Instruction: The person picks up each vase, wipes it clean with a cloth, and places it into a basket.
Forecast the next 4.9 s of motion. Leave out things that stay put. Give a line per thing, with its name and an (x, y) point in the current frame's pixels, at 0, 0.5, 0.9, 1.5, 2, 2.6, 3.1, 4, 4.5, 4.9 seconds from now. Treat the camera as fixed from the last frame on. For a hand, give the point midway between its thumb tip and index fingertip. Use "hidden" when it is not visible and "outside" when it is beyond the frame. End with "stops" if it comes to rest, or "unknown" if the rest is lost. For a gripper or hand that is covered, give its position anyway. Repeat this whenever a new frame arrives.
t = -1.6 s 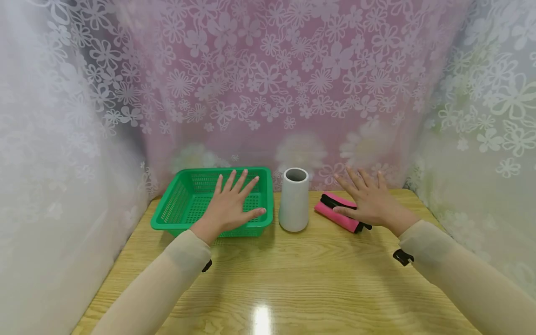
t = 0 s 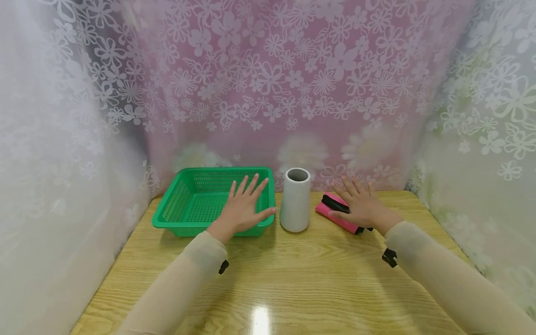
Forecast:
left hand: (277, 193) (284, 188) (288, 184) (292, 176) (295, 172) (299, 173) stops

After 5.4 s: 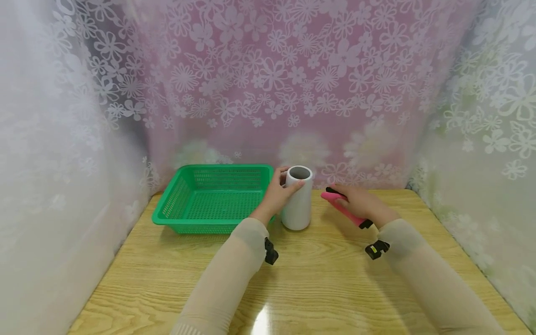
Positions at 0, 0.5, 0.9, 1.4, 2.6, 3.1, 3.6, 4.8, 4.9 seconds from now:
pink cloth with black trim: (343, 206) (343, 195) (338, 187) (328, 177) (313, 177) (310, 178) (313, 181) (312, 200) (312, 202)
right hand: (337, 192) (337, 178) (335, 171) (329, 161) (319, 165) (320, 166) (327, 165) (324, 183) (324, 185)

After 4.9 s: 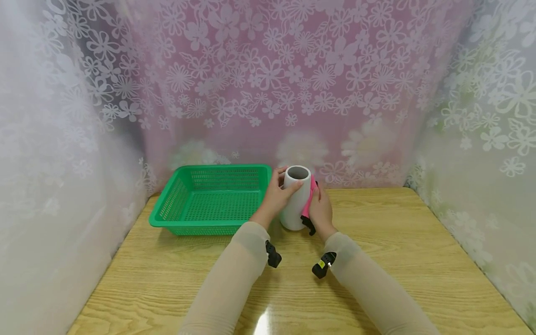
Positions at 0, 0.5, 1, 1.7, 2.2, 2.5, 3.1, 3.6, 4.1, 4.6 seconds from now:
pink cloth with black trim: (310, 202) (310, 209) (311, 214) (318, 210) (324, 200) (326, 194) (326, 186) (322, 180) (316, 174) (315, 172)
right hand: (322, 184) (322, 191) (321, 196) (325, 192) (332, 180) (334, 175) (335, 162) (332, 154) (329, 150) (329, 154)

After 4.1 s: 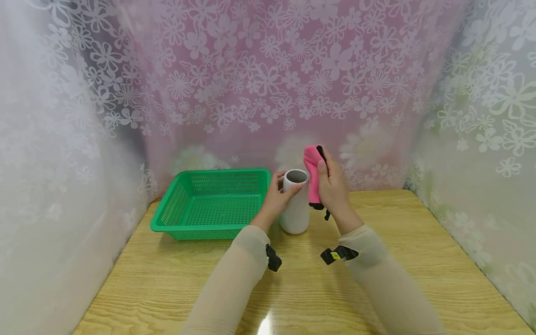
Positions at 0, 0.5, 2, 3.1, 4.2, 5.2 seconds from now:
pink cloth with black trim: (314, 177) (313, 175) (309, 181) (310, 192) (310, 212) (315, 218)
right hand: (326, 153) (326, 157) (322, 166) (324, 175) (322, 194) (319, 200)

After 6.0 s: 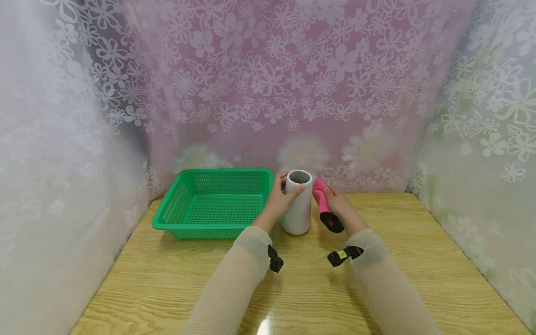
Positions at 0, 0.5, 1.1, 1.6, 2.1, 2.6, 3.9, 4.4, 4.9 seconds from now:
pink cloth with black trim: (324, 205) (325, 195) (322, 185) (317, 178) (312, 178) (310, 179) (312, 199) (312, 210) (312, 216)
right hand: (331, 186) (333, 174) (332, 162) (330, 158) (325, 161) (321, 164) (326, 182) (325, 192) (325, 199)

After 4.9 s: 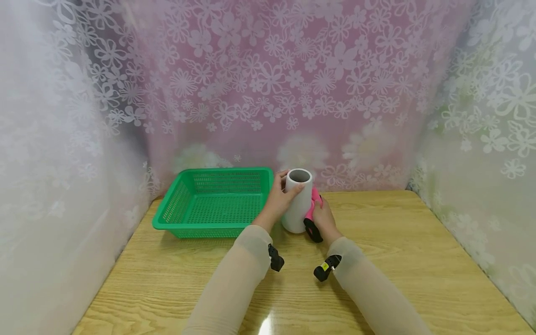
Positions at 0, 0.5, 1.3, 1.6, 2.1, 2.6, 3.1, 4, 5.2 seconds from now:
pink cloth with black trim: (312, 215) (313, 217) (317, 218) (319, 216) (323, 209) (324, 204) (328, 200) (329, 199) (321, 186)
right hand: (325, 198) (322, 201) (321, 204) (325, 201) (330, 192) (331, 188) (335, 180) (337, 179) (333, 165)

